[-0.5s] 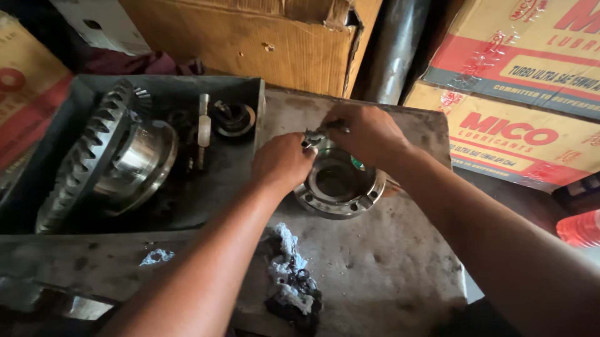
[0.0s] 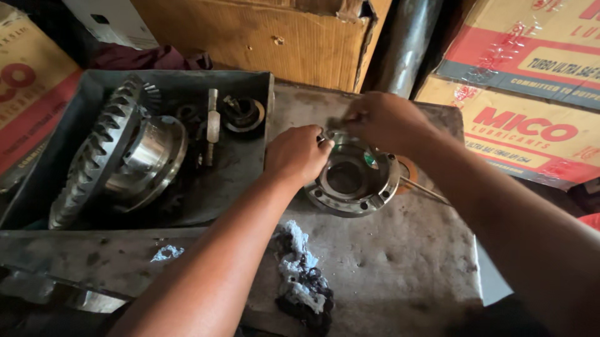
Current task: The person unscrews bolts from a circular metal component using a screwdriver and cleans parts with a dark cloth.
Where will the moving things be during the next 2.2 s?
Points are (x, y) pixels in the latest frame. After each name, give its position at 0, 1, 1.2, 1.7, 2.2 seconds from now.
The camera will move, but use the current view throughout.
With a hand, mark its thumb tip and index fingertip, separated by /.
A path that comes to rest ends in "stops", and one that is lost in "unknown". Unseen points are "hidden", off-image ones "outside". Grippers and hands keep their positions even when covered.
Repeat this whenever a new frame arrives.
small dark cloth: (343, 125) (365, 129) (352, 126) (349, 128) (346, 132)
right hand: (347, 134)/(350, 119) (355, 144)/(371, 131) (348, 142)/(360, 129) (351, 142)/(360, 128) (355, 143)/(364, 129)

